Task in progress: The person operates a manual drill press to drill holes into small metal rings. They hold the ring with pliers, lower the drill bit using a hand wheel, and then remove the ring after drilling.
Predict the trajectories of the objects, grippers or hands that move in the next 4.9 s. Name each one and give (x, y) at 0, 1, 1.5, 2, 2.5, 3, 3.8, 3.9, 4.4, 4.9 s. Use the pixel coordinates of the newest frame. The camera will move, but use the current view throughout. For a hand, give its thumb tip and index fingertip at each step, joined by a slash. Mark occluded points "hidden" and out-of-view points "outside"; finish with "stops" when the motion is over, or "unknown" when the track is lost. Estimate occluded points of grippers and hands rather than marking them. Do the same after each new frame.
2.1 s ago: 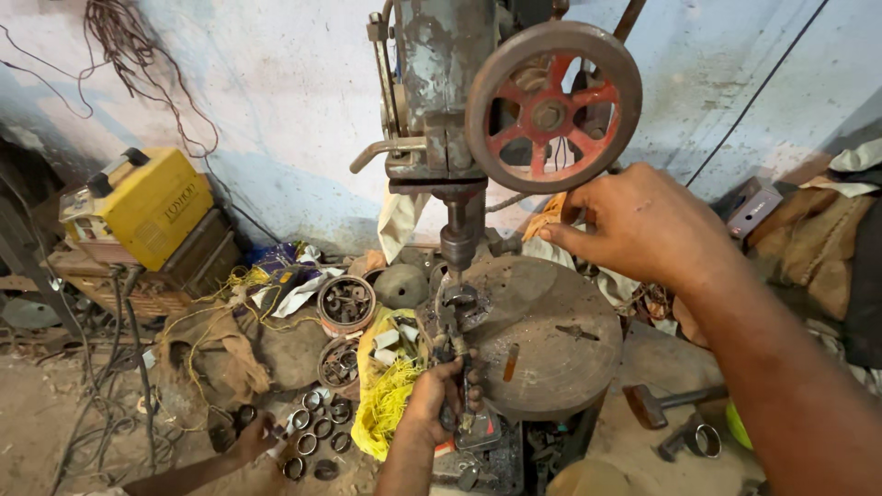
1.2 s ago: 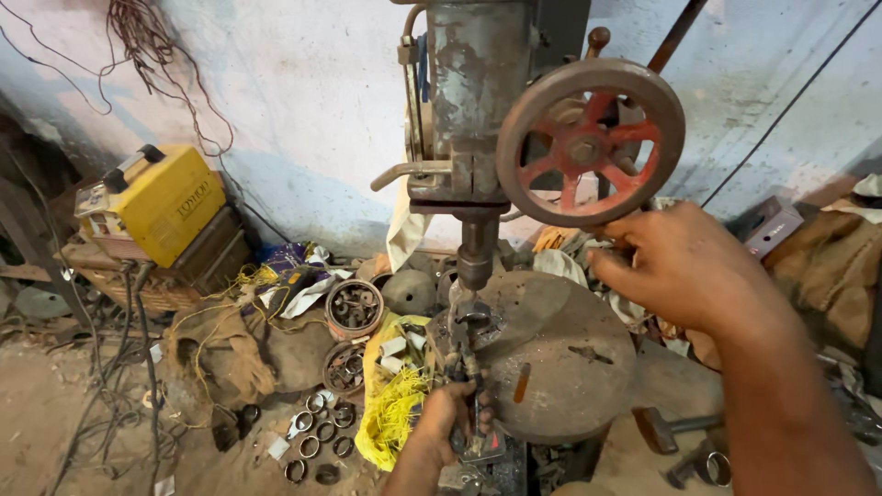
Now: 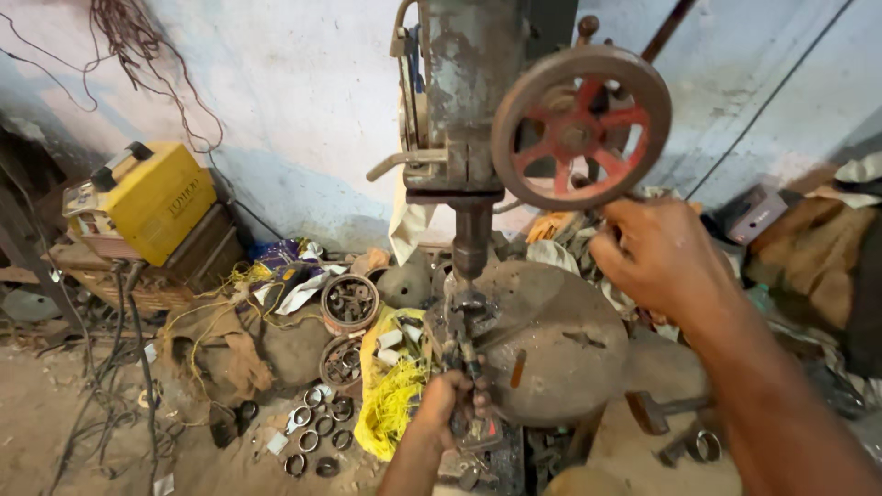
right hand: (599, 235)/(613, 228) (579, 234)/(600, 222) stops

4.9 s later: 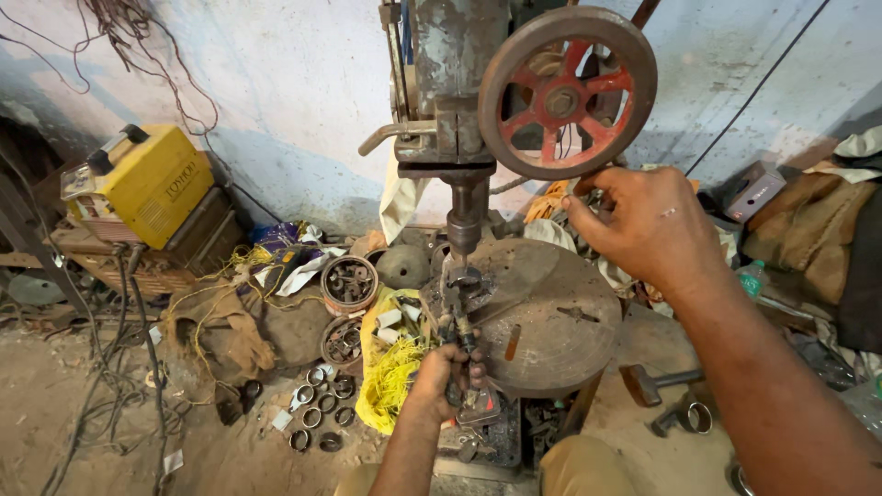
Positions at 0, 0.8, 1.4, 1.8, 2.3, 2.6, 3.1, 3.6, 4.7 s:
right hand: (567, 207)/(587, 188) (567, 205)/(587, 189) (556, 257)/(562, 217) (560, 227)/(583, 209) stops

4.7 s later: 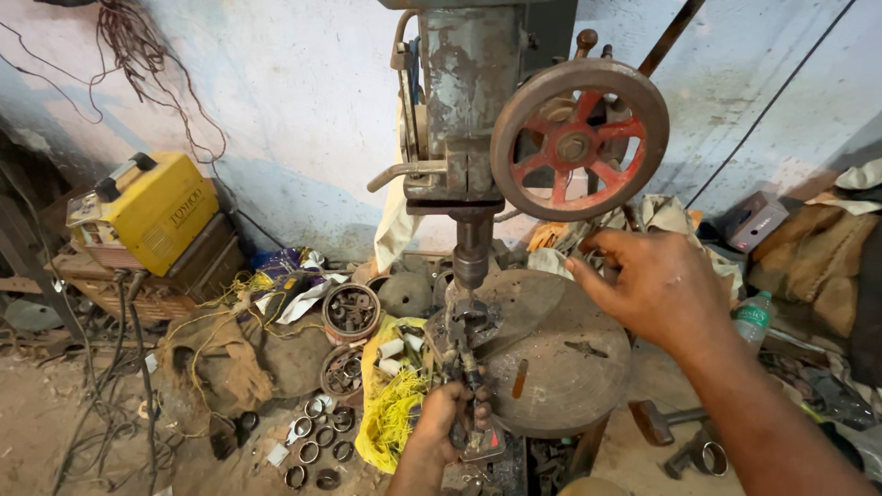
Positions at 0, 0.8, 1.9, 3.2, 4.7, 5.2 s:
pliers: (462, 366) (460, 364) (459, 380) (486, 371) (492, 363) (497, 367)
left hand: (468, 392)/(482, 371) (465, 392)/(480, 374) (464, 400)/(477, 392) (517, 395)/(493, 369) (517, 381)/(506, 365) (515, 377)/(511, 362)
right hand: (572, 264)/(592, 245) (556, 277)/(567, 273) (741, 47)/(748, 40) (751, 87)/(755, 75) (800, 21)/(779, 68) (805, 29)/(784, 74)

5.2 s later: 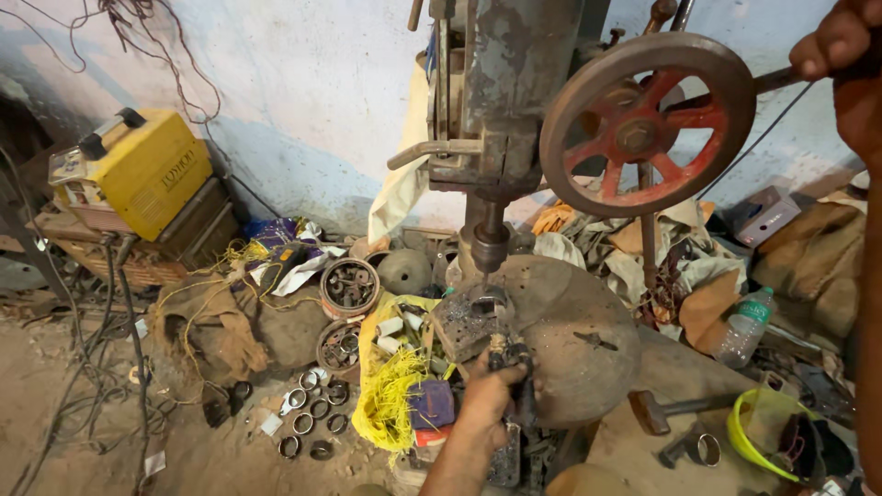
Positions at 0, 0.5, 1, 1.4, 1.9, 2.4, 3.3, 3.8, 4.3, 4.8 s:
left hand: (524, 367)/(520, 351) (506, 361)/(530, 366) (513, 368)/(524, 365) (511, 368)/(523, 365) (511, 366)/(522, 362) (510, 367)/(525, 365) (509, 369)/(523, 367) (509, 369)/(521, 365) (505, 372)/(521, 373) (509, 340)/(525, 341)
right hand: outside/(850, 65) outside/(849, 69) outside/(851, 69) outside/(850, 74) outside/(856, 67) outside/(846, 106) (866, 144)/(819, 181) outside/(857, 115) (822, 120)/(803, 152) (723, 119)/(743, 74)

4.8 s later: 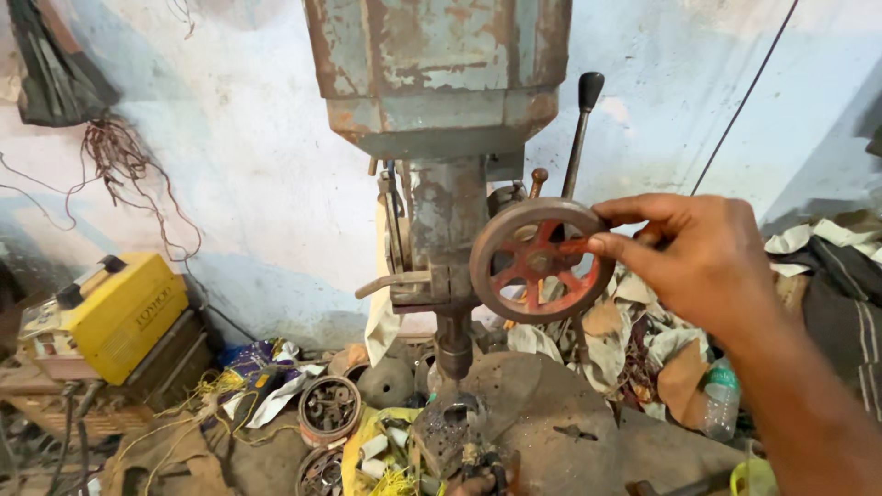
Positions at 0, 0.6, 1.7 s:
left hand: (493, 445)/(508, 443) (490, 479)/(506, 478) (492, 481)/(505, 477)
right hand: (602, 242)/(608, 209) (598, 229)/(604, 202) (590, 233)/(588, 209)

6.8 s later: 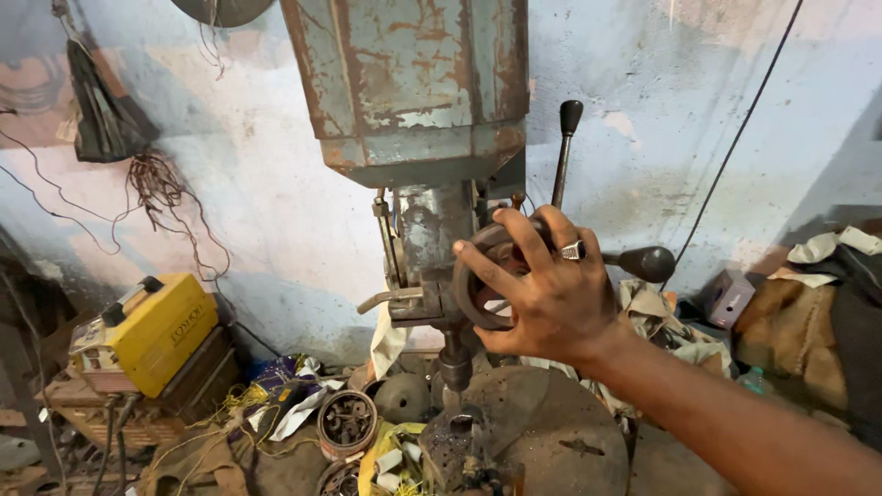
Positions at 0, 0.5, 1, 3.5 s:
right hand: (485, 321)/(463, 249) (495, 347)/(498, 265) (630, 182)/(634, 236) (600, 139)/(603, 164)

